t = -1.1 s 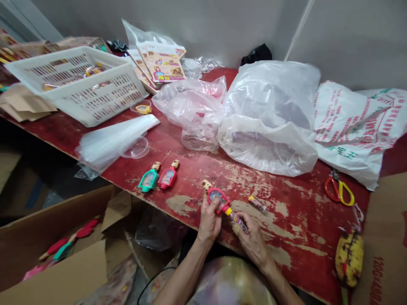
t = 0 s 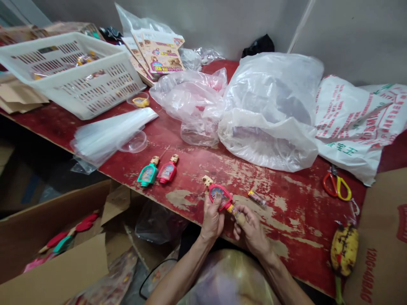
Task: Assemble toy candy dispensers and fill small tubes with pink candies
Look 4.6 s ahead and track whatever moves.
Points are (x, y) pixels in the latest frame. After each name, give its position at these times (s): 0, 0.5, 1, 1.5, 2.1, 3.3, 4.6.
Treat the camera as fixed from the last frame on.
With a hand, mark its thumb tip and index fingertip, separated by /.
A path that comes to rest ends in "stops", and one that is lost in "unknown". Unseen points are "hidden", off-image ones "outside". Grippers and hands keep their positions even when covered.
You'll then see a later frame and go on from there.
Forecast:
yellow-capped candy tube: (238, 217) (236, 224) (236, 220) (238, 218) (238, 222) (244, 213) (244, 210)
yellow-capped candy tube: (257, 199) (257, 199) (257, 199) (257, 199) (257, 199) (257, 199) (264, 204)
left hand: (222, 194)/(218, 191) (227, 197)/(224, 193) (226, 196)/(220, 192) (224, 196)/(219, 192) (216, 191)/(210, 189) (211, 191)/(208, 190) (220, 193)/(214, 191)
right hand: (236, 213)/(233, 213) (233, 214)/(228, 224) (229, 213)/(228, 217) (227, 216)/(231, 211) (231, 220)/(227, 214) (241, 213)/(237, 207) (263, 204)/(263, 204)

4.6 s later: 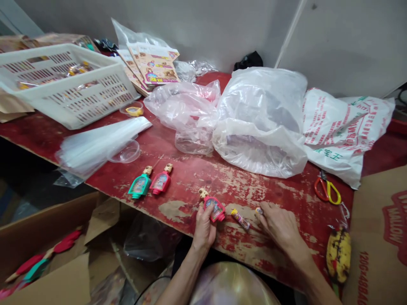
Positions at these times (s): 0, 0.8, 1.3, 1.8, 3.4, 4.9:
red toy candy dispenser: (213, 208) (208, 204) (223, 203) (201, 208) (124, 176) (113, 173)
yellow-capped candy tube: (240, 219) (247, 219) (231, 213) (213, 206) hidden hidden
yellow-capped candy tube: (260, 212) (246, 214) (226, 207) (203, 198) hidden hidden
left hand: (215, 203)/(210, 201) (209, 202)/(201, 198) (225, 214)/(223, 204) (189, 201)/(198, 195) (111, 170)/(106, 168) (72, 108)/(67, 105)
right hand: (259, 212)/(259, 212) (257, 224)/(247, 216) unknown

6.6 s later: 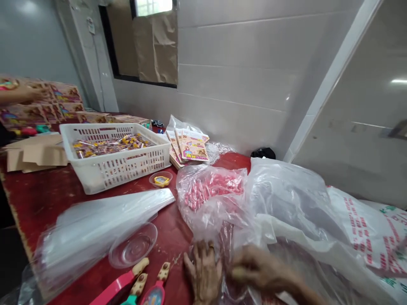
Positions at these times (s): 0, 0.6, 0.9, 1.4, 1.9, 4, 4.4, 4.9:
clear plastic bag of pink pieces: (213, 208) (211, 207) (211, 205) (214, 210) (214, 211) (238, 226) stops
left hand: (212, 255)/(212, 242) (215, 257)/(211, 246) (210, 256)/(209, 243) (212, 248)/(202, 246) (203, 255)/(204, 243) unknown

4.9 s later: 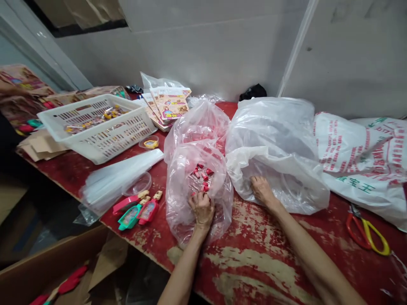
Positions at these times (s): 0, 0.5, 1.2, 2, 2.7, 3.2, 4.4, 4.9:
clear tube with pink cap: hidden hidden (270, 262) (272, 280) (282, 288) (270, 284) hidden hidden
left hand: (210, 198)/(211, 198) (205, 197)/(205, 190) (266, 264)/(257, 255) (261, 278)/(259, 264) (273, 287)/(274, 274) (264, 282)/(265, 278) unknown
right hand: (252, 185)/(249, 182) (273, 229)/(271, 219) (295, 274)/(293, 259) (283, 294)/(278, 278) (281, 295)/(275, 281) (274, 288)/(270, 287) unknown

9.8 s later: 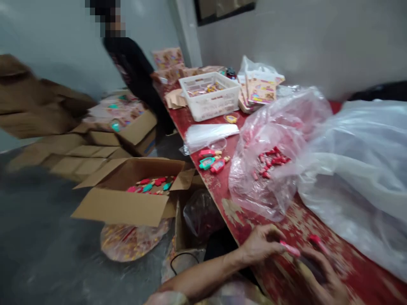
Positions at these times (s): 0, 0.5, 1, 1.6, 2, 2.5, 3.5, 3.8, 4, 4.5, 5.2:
clear tube with pink cap: (293, 251) (305, 255) (317, 270) (320, 270) (318, 270) (318, 272) (315, 270) (332, 263) (333, 262) (330, 263) (327, 264)
left hand: (287, 248)/(284, 240) (292, 252)/(293, 244) (300, 261)/(300, 255) (300, 259)/(300, 253) (299, 258)/(300, 253) (300, 261)/(302, 257) (300, 260)/(302, 258) (279, 212)/(281, 211) (258, 175)/(262, 177) (257, 179)/(258, 180) (283, 237)/(280, 233)
right hand: (293, 259)/(297, 250) (299, 259)/(298, 253) (325, 273)/(317, 282) (322, 279)/(318, 284) (324, 280)/(318, 291) (320, 280)/(314, 286) (323, 283)/(318, 295) (342, 280)/(331, 279) (340, 276)/(340, 267) unknown

